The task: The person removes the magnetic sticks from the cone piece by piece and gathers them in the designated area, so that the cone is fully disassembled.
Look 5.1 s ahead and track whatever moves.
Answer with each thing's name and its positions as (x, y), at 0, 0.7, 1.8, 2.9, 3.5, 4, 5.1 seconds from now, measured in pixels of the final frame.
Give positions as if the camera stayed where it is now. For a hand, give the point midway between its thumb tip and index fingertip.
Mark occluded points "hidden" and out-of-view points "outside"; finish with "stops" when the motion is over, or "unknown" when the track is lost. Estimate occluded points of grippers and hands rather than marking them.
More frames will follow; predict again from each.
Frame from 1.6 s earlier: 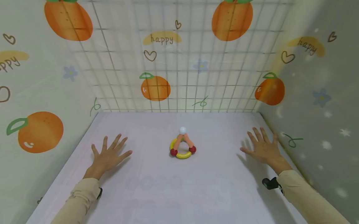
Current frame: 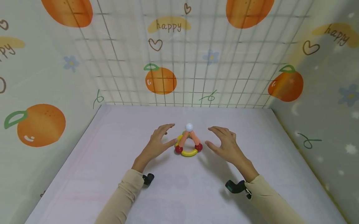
white magnetic ball: (189, 127) (189, 127) (190, 127) (208, 120) (217, 125) (215, 129) hidden
straight pink magnetic stick: (183, 139) (183, 139) hidden (186, 132) stops
left hand: (175, 132) (184, 131) (188, 130) stops
right hand: (206, 136) (198, 133) (188, 129) (206, 121) (216, 126) (214, 130) (206, 128)

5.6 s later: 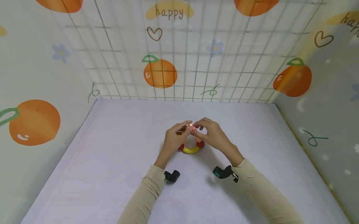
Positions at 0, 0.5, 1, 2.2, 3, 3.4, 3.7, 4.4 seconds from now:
straight pink magnetic stick: (197, 136) (201, 134) (207, 135) (215, 144) (211, 144) stops
straight pink magnetic stick: (187, 129) (188, 129) (188, 129) (188, 130) (187, 130) (185, 137) (181, 137) (171, 139)
left hand: (190, 126) (190, 126) (190, 126) (190, 126) (190, 125) (188, 129) (182, 129) (165, 135)
right hand: (192, 130) (200, 130) (209, 132) (221, 143) (207, 143) (198, 144) stops

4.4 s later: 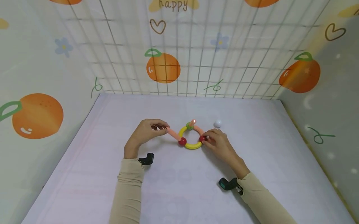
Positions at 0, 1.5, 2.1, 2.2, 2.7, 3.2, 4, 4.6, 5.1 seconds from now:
straight pink magnetic stick: (193, 123) (193, 123) (193, 123) (193, 122) (194, 123) (212, 109) (220, 127) stops
left hand: (168, 130) (176, 125) (189, 125) (189, 125) (191, 125) (190, 127) (187, 125) (186, 126) (193, 126)
right hand: (201, 140) (199, 128) (192, 124) (192, 124) (194, 123) (216, 107) (226, 126) (230, 130) (227, 130)

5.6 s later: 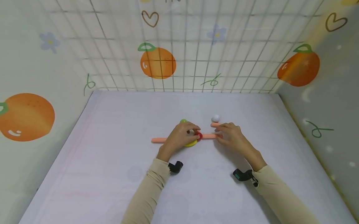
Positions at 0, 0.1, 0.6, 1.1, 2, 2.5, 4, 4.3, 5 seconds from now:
straight pink magnetic stick: (211, 136) (212, 136) (212, 137) (214, 137) (215, 140) (224, 128) (221, 128) stops
left hand: (199, 134) (199, 135) (199, 136) (200, 137) (198, 136) (195, 134) (195, 134) (195, 134) (178, 128)
right hand: (214, 134) (215, 136) (217, 138) (220, 139) (222, 141) (229, 130) (226, 129) (226, 129) (216, 133)

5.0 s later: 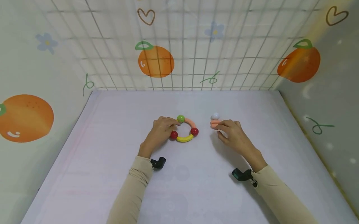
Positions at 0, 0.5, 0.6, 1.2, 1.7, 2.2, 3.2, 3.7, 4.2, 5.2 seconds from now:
straight pink magnetic stick: (162, 137) (166, 137) (166, 138) (175, 152) (181, 151) (191, 142) (196, 144) (211, 130) (219, 129) (220, 129)
red magnetic ball: (174, 135) (174, 136) (174, 136) (180, 137) (182, 136) (182, 132) stops
red magnetic ball: (194, 131) (194, 131) (194, 131) (181, 119) (178, 119) (164, 124) stops
curved yellow magnetic stick: (185, 139) (185, 139) (186, 139) (186, 128) (184, 126) (174, 126) (172, 124) stops
curved yellow magnetic stick: (174, 124) (174, 124) (174, 124) (172, 137) (173, 138) (178, 138) (175, 141) stops
curved pink magnetic stick: (190, 123) (189, 123) (189, 122) (170, 120) (167, 122) (159, 129) hidden hidden hidden hidden
left hand: (177, 127) (172, 132) (172, 132) (174, 139) (176, 139) (179, 139) (181, 131) stops
right hand: (215, 132) (211, 136) (211, 137) (208, 140) (201, 144) (193, 145) (203, 146) (219, 134) (224, 131) (226, 130)

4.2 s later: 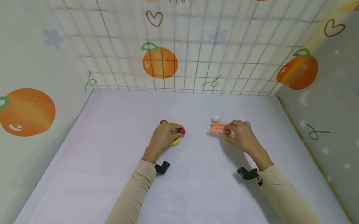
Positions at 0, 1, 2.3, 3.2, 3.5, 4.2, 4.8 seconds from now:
red magnetic ball: (182, 132) (181, 132) (182, 132) (182, 132) (182, 131) (190, 127) (205, 122)
left hand: (181, 132) (181, 132) (177, 137) (177, 140) stops
right hand: (225, 134) (226, 133) (202, 135) (182, 132) (180, 133) (189, 128) (204, 124)

